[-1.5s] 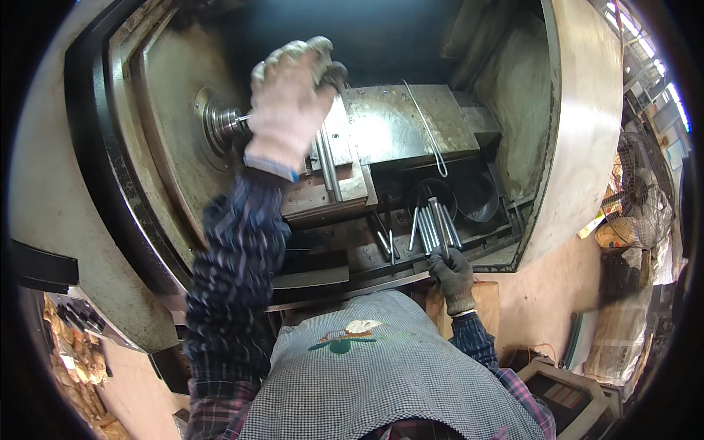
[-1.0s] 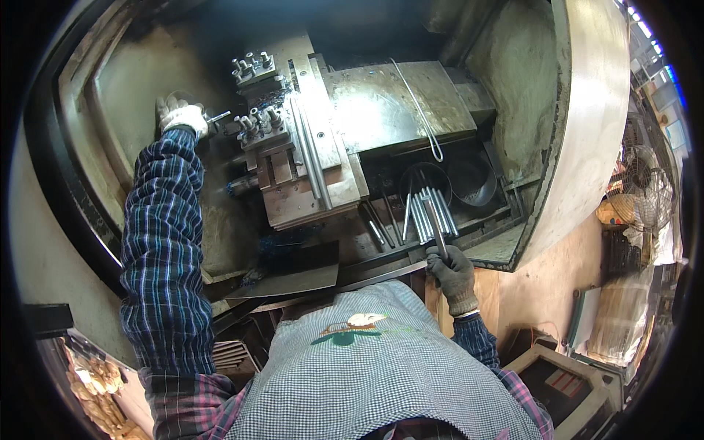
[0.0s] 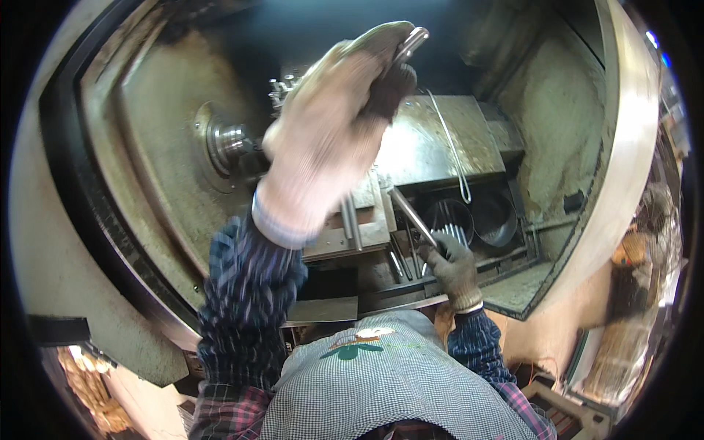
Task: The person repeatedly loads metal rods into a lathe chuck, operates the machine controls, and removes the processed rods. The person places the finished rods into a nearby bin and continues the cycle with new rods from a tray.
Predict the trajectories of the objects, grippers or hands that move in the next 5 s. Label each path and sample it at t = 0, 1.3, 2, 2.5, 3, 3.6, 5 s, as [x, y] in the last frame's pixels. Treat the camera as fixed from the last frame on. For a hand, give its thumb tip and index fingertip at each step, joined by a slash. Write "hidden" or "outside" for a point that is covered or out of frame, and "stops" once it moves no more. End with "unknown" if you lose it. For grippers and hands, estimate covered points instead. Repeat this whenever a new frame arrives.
steel rod: [405, 51] hidden hidden hidden [141, 380] outside outside
steel rod: [415, 219] [286, 128] [256, 135] [250, 138] [253, 134] [247, 127] hidden
left hand: [372, 98]/[380, 61] [115, 376]/[96, 368] [113, 374]/[95, 367] [117, 380]/[101, 375] [155, 374]/[132, 365] outside outside
right hand: [424, 250]/[426, 240] [309, 110]/[331, 120] [239, 119]/[257, 127] [261, 133]/[271, 128] [267, 134]/[280, 134] [269, 129]/[277, 118] outside

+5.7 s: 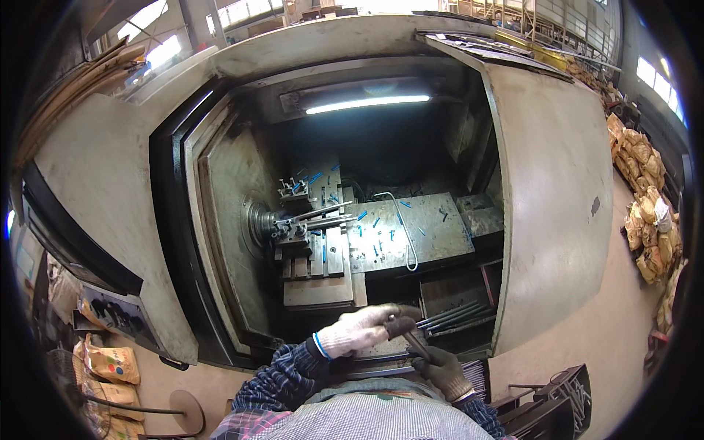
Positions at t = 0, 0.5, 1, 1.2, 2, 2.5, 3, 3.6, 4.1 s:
steel rod: [414, 341] [411, 331] [418, 338] [417, 338] [401, 301] [312, 216] [292, 224] [281, 227] [277, 223]
left hand: [408, 327]/[417, 315] [363, 227]/[361, 222] [283, 226]/[277, 218] [279, 224]/[278, 222] [367, 231]/[369, 212] [136, 329]/[116, 319] [136, 336]/[119, 331] [141, 336]/[116, 336] [136, 310]/[112, 307]
right hand: [414, 364]/[414, 354] [414, 358]/[413, 349] [418, 365]/[418, 358] [417, 366]/[417, 359] [406, 330]/[410, 325] [329, 219]/[339, 217] [302, 223]/[307, 221] [278, 240]/[289, 227] [286, 235]/[288, 229]

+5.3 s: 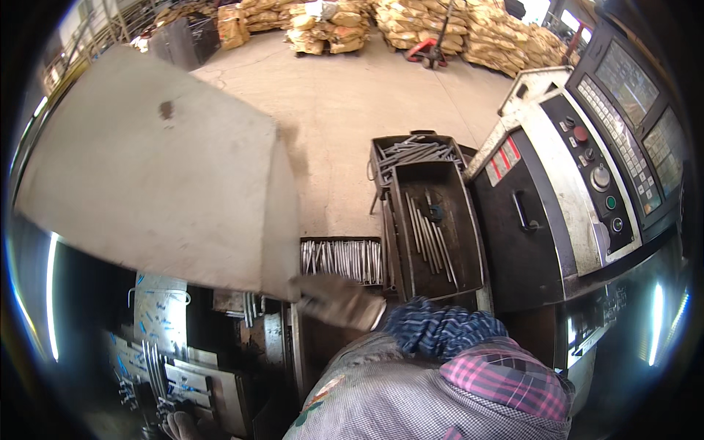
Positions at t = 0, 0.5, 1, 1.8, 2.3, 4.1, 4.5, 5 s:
dark metal tray with rods: [436, 231] [436, 231] [436, 231] [423, 237] [423, 207] [428, 180] stops
blue micrometer: [435, 209] [436, 201] [439, 200] [461, 285] [458, 250] [448, 263] [448, 263] hidden
left hand: [194, 421]/[181, 415] [307, 303]/[292, 287] [343, 269]/[338, 247] [378, 250]/[378, 255] [379, 218]/[377, 220] [392, 206]/[377, 196] [425, 209]/[431, 195] [542, 310]/[548, 303]
right hand: [306, 284]/[304, 266] [432, 216]/[445, 209] [427, 216]/[430, 216] [447, 306]/[452, 302] [446, 269]/[451, 266] [452, 310]/[460, 307] [464, 353]/[467, 352] [509, 392]/[509, 395]

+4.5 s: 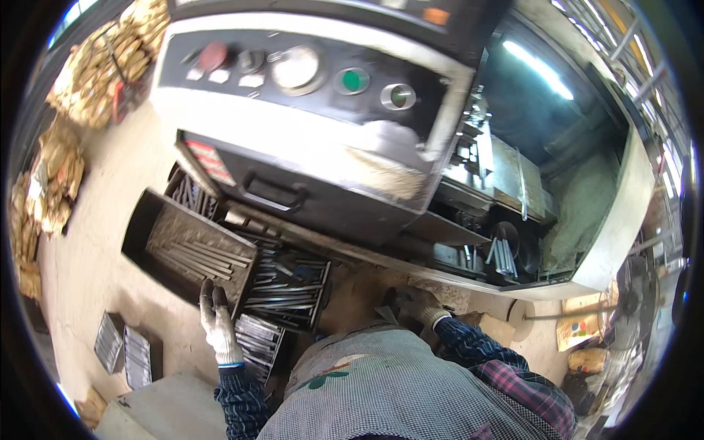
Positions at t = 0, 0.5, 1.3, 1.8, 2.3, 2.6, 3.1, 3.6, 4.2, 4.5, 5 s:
steel rod: hidden hidden hidden hidden [490, 231] [492, 184] [497, 168] [516, 194] [494, 222] [497, 226] [501, 247]
steel rod: hidden hidden hidden hidden [525, 215] [519, 176] [509, 168] [558, 153] stops
left hand: [217, 302]/[206, 281] [406, 248]/[405, 228] [476, 230]/[459, 218] [492, 211]/[485, 199] [485, 209]/[481, 194] [480, 209]/[477, 194] [470, 213]/[466, 199] [500, 215]/[499, 193] [496, 207]/[491, 203] [514, 193]/[516, 179] [432, 101]/[424, 93]
right hand: [398, 302]/[399, 292] [472, 256]/[475, 253] [445, 260]/[447, 262] [444, 246]/[445, 247] [488, 254]/[494, 242] [491, 200]/[498, 196] [499, 181]/[501, 180] [520, 211]/[514, 208] [494, 236]/[495, 222] [500, 235]/[497, 229] [505, 262]/[503, 261]

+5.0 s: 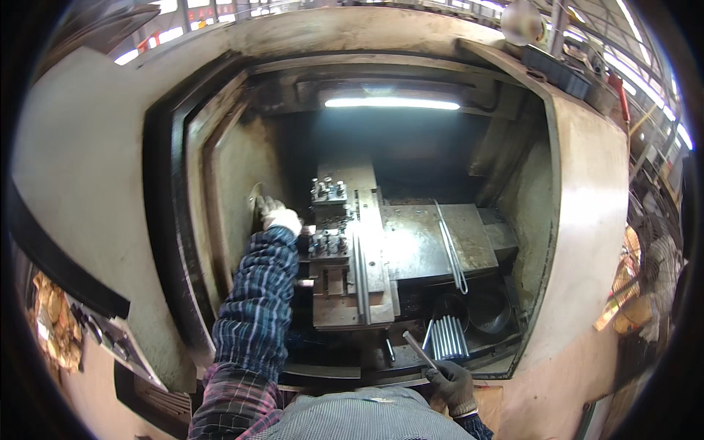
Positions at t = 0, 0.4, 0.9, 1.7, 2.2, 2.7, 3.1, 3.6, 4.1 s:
steel rod: [311, 222] [319, 222] [406, 218] [188, 356] [121, 386] [123, 384] [136, 381] [133, 356] hidden
steel rod: [421, 353] [429, 363] [412, 306] [303, 223] [320, 221] [289, 223] [286, 226] [277, 219] hidden
left hand: [295, 216]/[287, 208] [317, 227]/[315, 223] [402, 235]/[401, 216] [126, 393]/[117, 377] [121, 370]/[99, 356] [120, 371]/[102, 356] [125, 370]/[111, 356] [138, 359]/[118, 343] outside/[191, 434]
right hand: [427, 371]/[432, 364] [431, 381]/[434, 375] [422, 327]/[422, 326] [317, 224]/[325, 220] [354, 218]/[360, 219] [283, 244]/[293, 215] [284, 244]/[287, 214] [278, 225]/[287, 214] [276, 209]/[276, 194]

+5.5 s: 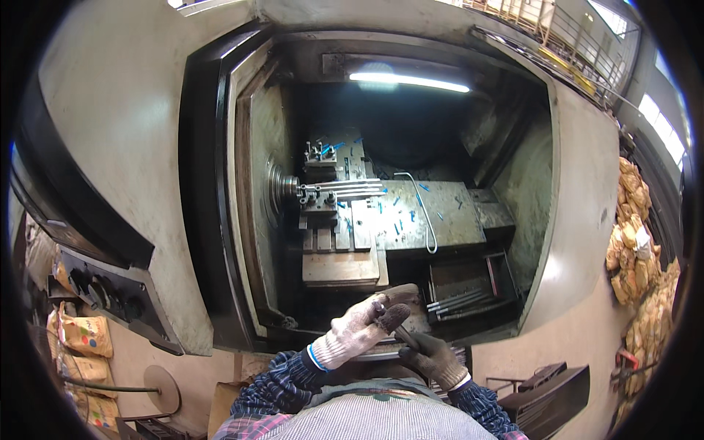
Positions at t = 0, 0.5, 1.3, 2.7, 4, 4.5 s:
steel rod: [303, 187] [303, 187] [303, 187] [323, 191] hidden hidden
steel rod: [398, 329] [387, 247] [385, 292] [419, 296] [322, 188] [323, 190]
left hand: [403, 313]/[408, 293] [379, 285]/[368, 272] [385, 274]/[378, 259] [367, 190]/[365, 190] [123, 304]/[98, 302] [136, 309]/[105, 315]
right hand: [402, 354]/[401, 339] [401, 275]/[400, 283] [387, 302]/[391, 300] [435, 323]/[434, 321] [338, 190]/[338, 189] [342, 191]/[350, 186]

